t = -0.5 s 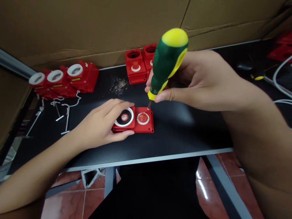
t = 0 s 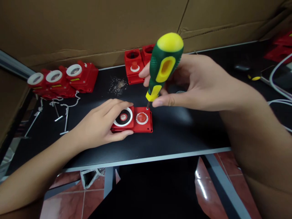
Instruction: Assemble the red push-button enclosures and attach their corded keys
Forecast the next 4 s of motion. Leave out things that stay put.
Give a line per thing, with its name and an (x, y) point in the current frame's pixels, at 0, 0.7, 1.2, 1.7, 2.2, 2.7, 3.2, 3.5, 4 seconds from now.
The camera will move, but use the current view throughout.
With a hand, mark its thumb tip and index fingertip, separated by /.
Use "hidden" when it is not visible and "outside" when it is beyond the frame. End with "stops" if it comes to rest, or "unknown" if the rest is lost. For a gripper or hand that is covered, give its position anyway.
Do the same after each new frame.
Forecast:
green and yellow screwdriver: (161, 72) (152, 68) (163, 69) (153, 67) (151, 62) (163, 67) (155, 66) (154, 65) (156, 67)
right hand: (144, 112)/(147, 86) (134, 110)/(148, 93) (153, 105)/(148, 97) (143, 106)/(155, 90) (128, 98)/(154, 82) (152, 100)/(148, 92) (140, 101)/(157, 84) (135, 98)/(152, 84) (145, 101)/(147, 90)

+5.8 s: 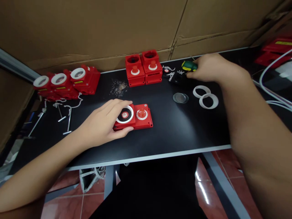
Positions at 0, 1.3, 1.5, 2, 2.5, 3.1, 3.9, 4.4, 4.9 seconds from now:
green and yellow screwdriver: (189, 66) (161, 70) (172, 62) (167, 68) (158, 73) (158, 69) (159, 71) (158, 72) (162, 74)
red push-button enclosure: (133, 117) (130, 108) (131, 109) stops
left hand: (129, 127)/(131, 106) (124, 116)/(124, 96) (124, 116)/(127, 98) (125, 118)/(127, 100) stops
right hand: (180, 74)/(199, 72) (148, 86)/(156, 87) (150, 75)/(161, 82) (142, 81)/(155, 90) (146, 105)/(138, 90) (135, 107)/(142, 91) (142, 105)/(142, 90) (148, 107)/(145, 96) (142, 109)/(145, 96)

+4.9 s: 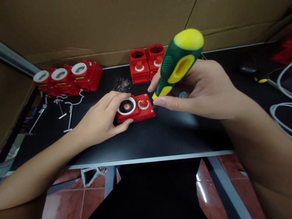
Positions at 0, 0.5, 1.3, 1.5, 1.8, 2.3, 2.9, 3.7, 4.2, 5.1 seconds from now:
green and yellow screwdriver: (173, 69) (175, 69) (170, 73) (175, 73) (175, 69) (174, 73) (166, 67) (169, 65) stops
right hand: (149, 109)/(152, 95) (160, 103)/(154, 99) (146, 115)/(162, 96) (146, 120)/(154, 92) (150, 115)/(147, 92) (154, 115)/(154, 104) (153, 111)/(154, 93) (147, 111)/(148, 85) (156, 99)/(154, 89) (156, 99)/(151, 88)

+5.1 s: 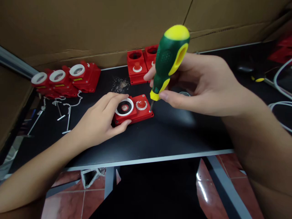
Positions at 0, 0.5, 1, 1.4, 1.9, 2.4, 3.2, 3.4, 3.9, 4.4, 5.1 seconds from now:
green and yellow screwdriver: (166, 66) (168, 69) (167, 70) (170, 74) (167, 73) (166, 75) (165, 73) (166, 73) (159, 73) (165, 75) (168, 73)
right hand: (153, 100)/(149, 89) (148, 112)/(149, 89) (156, 107)/(154, 95) (147, 119)/(159, 95) (155, 115)/(148, 98) (146, 118)/(161, 97) (151, 106)/(160, 91) (147, 112)/(163, 87) (150, 114)/(148, 95) (148, 119)/(150, 98) (151, 113)/(147, 102)

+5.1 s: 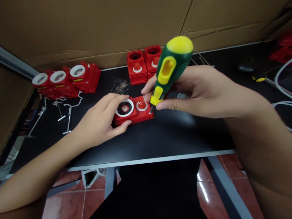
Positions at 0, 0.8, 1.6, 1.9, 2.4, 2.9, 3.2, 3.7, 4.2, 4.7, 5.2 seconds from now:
green and yellow screwdriver: (167, 74) (168, 77) (166, 77) (164, 78) (164, 73) (161, 77) (159, 76) (167, 79) (162, 80) (151, 75) (151, 69)
right hand: (151, 114)/(146, 102) (141, 121)/(150, 100) (150, 119)/(148, 104) (144, 119)/(148, 100) (148, 117)/(146, 101) (146, 116)/(156, 102) (139, 118)/(154, 98) (158, 111)/(144, 107) (151, 115)/(163, 109) (145, 109)/(154, 96) (142, 106)/(152, 93)

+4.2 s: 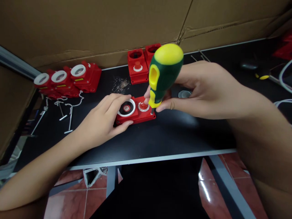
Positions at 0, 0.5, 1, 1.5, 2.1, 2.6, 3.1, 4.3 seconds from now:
green and yellow screwdriver: (162, 78) (152, 73) (151, 67) (150, 69) (185, 19) (156, 90) (149, 100) (154, 102)
red push-button enclosure: (136, 111) (132, 108) (130, 109) (130, 111) (132, 111) (126, 110) (130, 116) (118, 101)
left hand: (127, 120)/(131, 98) (127, 118)/(129, 96) (127, 117)/(125, 97) (128, 120)/(123, 99) (127, 119)/(128, 101) (115, 117)/(127, 109) (113, 107)/(113, 123) (118, 116)/(112, 89)
right hand: (151, 113)/(163, 107) (145, 108)/(154, 95) (142, 104)/(152, 91) (142, 104)/(152, 91) (155, 60)/(164, 71) (150, 95)/(154, 95) (148, 103)/(150, 101) (150, 102)/(154, 102)

